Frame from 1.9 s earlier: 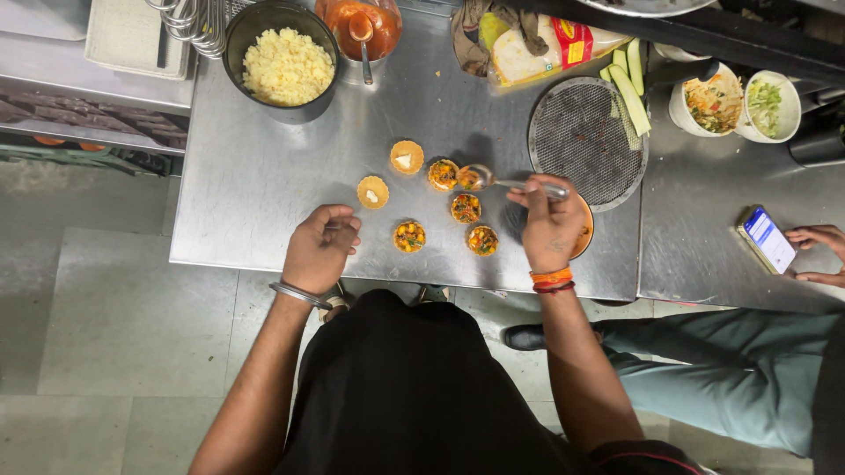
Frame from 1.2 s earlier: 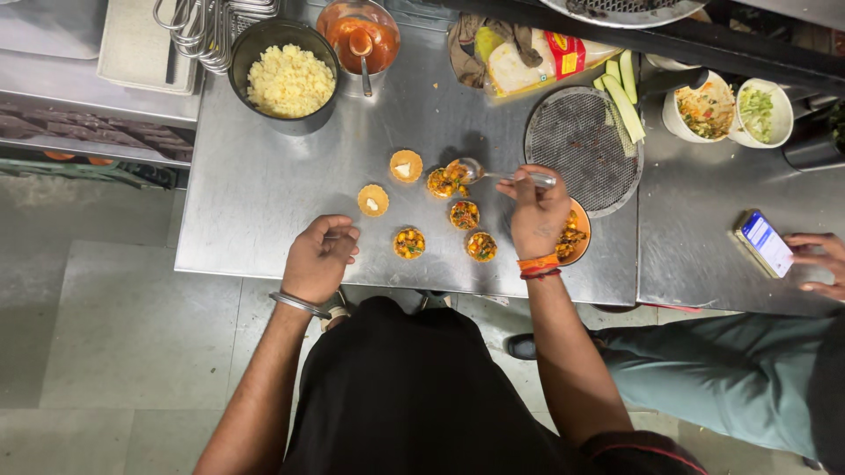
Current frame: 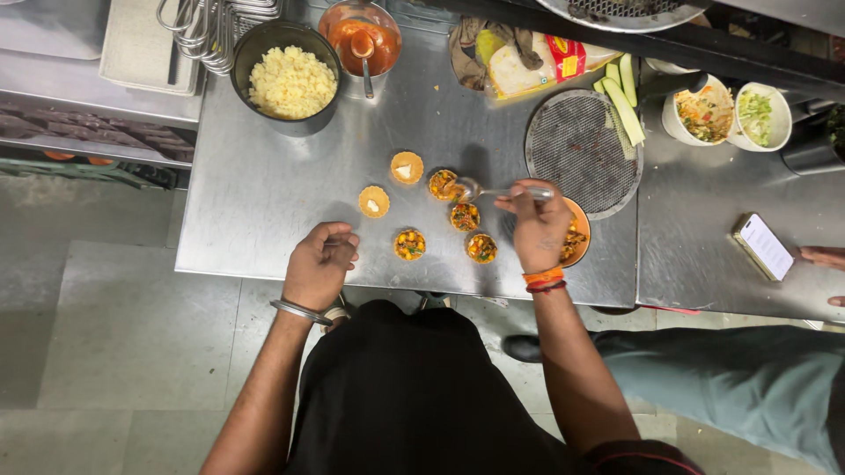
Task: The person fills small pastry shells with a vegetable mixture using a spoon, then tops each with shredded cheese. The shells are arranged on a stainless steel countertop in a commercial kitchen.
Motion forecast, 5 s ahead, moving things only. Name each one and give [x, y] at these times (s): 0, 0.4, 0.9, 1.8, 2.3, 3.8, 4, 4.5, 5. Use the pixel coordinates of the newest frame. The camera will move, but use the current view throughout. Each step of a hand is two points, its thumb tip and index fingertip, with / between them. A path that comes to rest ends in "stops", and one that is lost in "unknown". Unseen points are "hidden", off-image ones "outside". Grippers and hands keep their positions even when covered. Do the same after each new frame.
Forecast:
metal spoon: [496, 193] [494, 193] [495, 179] [552, 195] [580, 239] [555, 216] [497, 178] [438, 181] [508, 178]
orange bowl of vegetable filling: [566, 234] [566, 234] [566, 234] [566, 234] [548, 230] [562, 234] stops
left hand: [352, 242]/[351, 231] [355, 242]/[353, 230] [351, 243]/[351, 227] [372, 240]/[373, 226] [491, 257]/[483, 225] [345, 214]/[347, 196] [350, 219]/[348, 202] [313, 239]/[309, 221] [336, 230]/[334, 214]
right hand: [520, 189]/[518, 186] [521, 188]/[520, 185] [515, 173]/[514, 170] [593, 205]/[595, 200] [593, 247]/[590, 245] [592, 224]/[592, 222] [527, 181]/[527, 175] [459, 199]/[455, 192] [537, 192]/[537, 185]

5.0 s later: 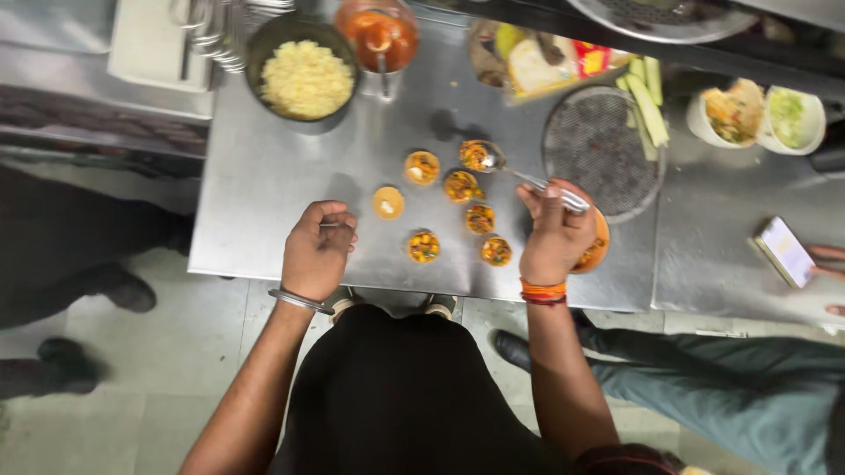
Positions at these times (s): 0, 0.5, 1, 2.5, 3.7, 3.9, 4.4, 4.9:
metal spoon: [523, 177] [593, 239] [578, 250] [454, 176] [453, 177] [503, 180] [601, 259] [575, 261]
orange bowl of vegetable filling: [585, 240] [561, 234] [560, 233] [575, 236] stops
left hand: [347, 226]/[345, 209] [509, 258]/[502, 227] [504, 253]/[499, 223] [359, 212]/[360, 198] [367, 214]/[367, 197] [386, 207]/[382, 195] [501, 251]/[497, 227] [500, 251]/[500, 229]
right hand: [553, 191]/[553, 184] [602, 256]/[601, 253] [609, 261]/[607, 257] [475, 200]/[467, 191] [475, 195]/[473, 186] [530, 200]/[529, 192] [627, 277]/[628, 273] [601, 277]/[600, 272]

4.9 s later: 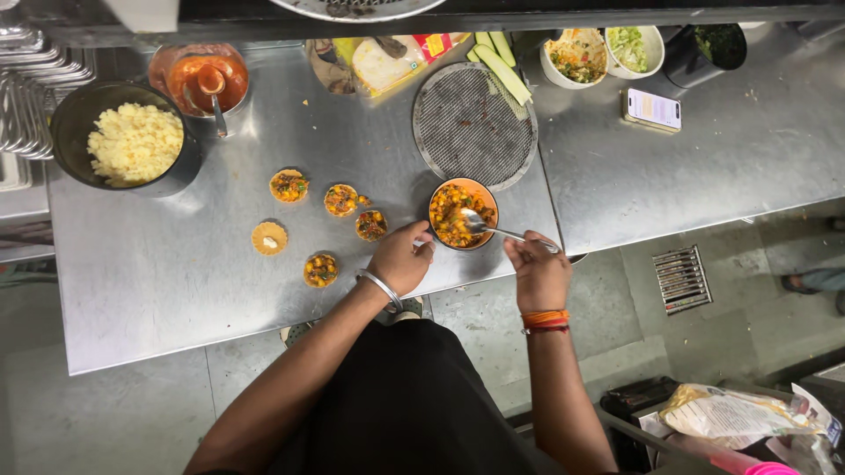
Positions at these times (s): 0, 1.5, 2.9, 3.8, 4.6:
metal spoon: [506, 232] [366, 179] [385, 166] [463, 181] [502, 226]
left hand: [431, 245]/[426, 224] [265, 291]/[262, 276] [313, 184]/[316, 171] [307, 188]/[307, 180] [430, 242]/[426, 225]
right hand: [533, 239]/[531, 235] [394, 190]/[390, 184] [411, 164]/[406, 160] [498, 188]/[495, 182] [522, 225]/[521, 223]

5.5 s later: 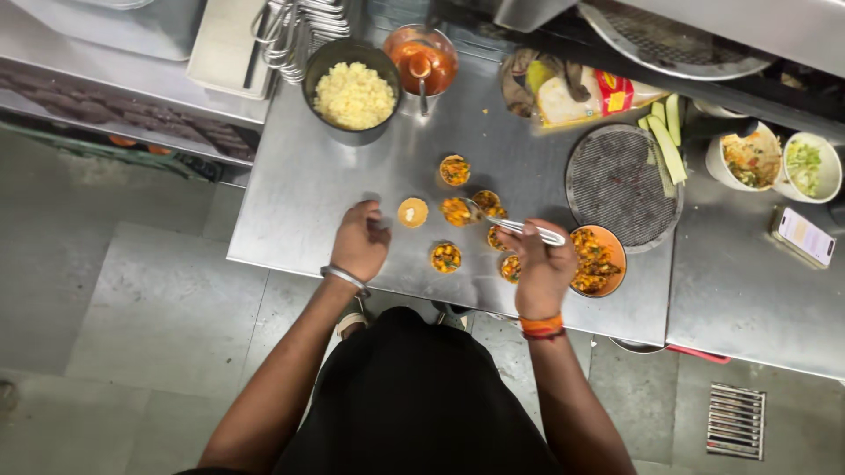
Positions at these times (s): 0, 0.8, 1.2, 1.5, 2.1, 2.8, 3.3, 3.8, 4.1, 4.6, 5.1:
metal spoon: [503, 223] [448, 221] [508, 226] [642, 289] [594, 271] [597, 277] [602, 279] [586, 252] [483, 208] [453, 216] [466, 215]
left hand: [381, 228]/[375, 201] [403, 231]/[396, 204] [392, 224]/[387, 204] [445, 232]/[445, 215] [517, 272]/[516, 249] [518, 274]/[519, 252] [504, 267]/[507, 253] [380, 220]/[380, 206] [411, 233]/[396, 200] [419, 228]/[412, 197] [415, 226]/[410, 197]
right hand: [531, 227]/[530, 222] [468, 241]/[465, 234] [540, 245]/[540, 238] [670, 313]/[670, 308] [620, 281]/[619, 278] [613, 275]/[613, 272] [633, 304]/[631, 299] [621, 264]/[619, 259] [508, 215]/[506, 208] [470, 236]/[469, 231] [487, 225]/[486, 218]

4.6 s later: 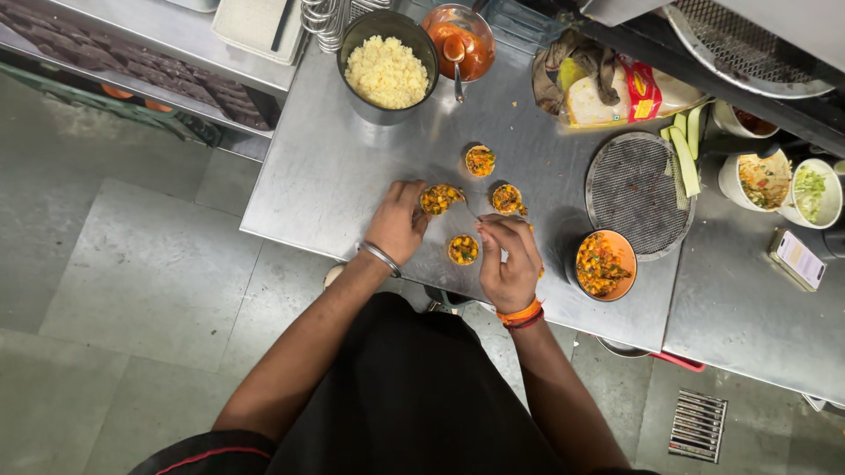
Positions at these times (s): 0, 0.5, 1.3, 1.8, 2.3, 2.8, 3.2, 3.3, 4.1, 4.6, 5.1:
metal spoon: [467, 207] [478, 208] [489, 201] [494, 196] [489, 187] [487, 200] [477, 201] [484, 198] [579, 269] [601, 287] [707, 256]
orange bowl of vegetable filling: [603, 265] [603, 265] [603, 265] [603, 265] [603, 265] [603, 265] [603, 265] [603, 265] [575, 259] [617, 276] [769, 244]
left hand: [426, 216]/[422, 183] [422, 213]/[420, 183] [417, 210]/[422, 175] [416, 209]/[421, 174] [420, 210]/[421, 171] [420, 211]/[417, 172] [412, 211]/[409, 172] [409, 211]/[406, 172] [525, 258]/[518, 228] [532, 277]/[532, 261] [496, 288]/[492, 271]
right hand: [483, 229]/[482, 224] [499, 220]/[498, 213] [517, 201]/[514, 197] [521, 197]/[519, 193] [510, 182]/[510, 178] [518, 198]/[518, 194] [501, 200]/[500, 196] [510, 201]/[509, 197] [577, 281]/[577, 280] [587, 287]/[575, 285] [670, 266]/[655, 260]

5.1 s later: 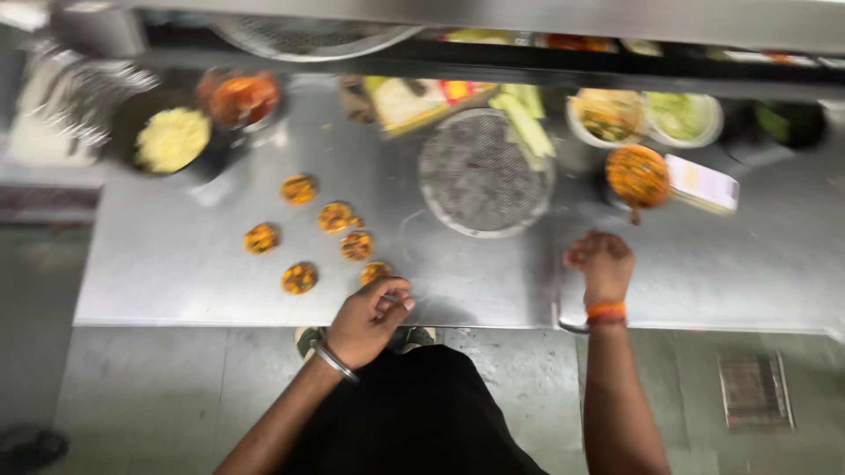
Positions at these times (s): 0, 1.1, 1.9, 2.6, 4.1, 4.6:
black container of shredded cheese: [168, 137] [168, 137] [168, 137] [168, 137] [273, 171] [281, 161]
left hand: [409, 304]/[406, 287] [282, 263]/[278, 249] [251, 289]/[251, 283] [239, 302]/[237, 297] [272, 195]/[263, 197] [300, 249]/[291, 241]
right hand: [603, 226]/[588, 225] [420, 227]/[429, 218] [416, 217]/[417, 209] [416, 152]/[414, 122] [301, 160]/[294, 154] [357, 213]/[347, 206]

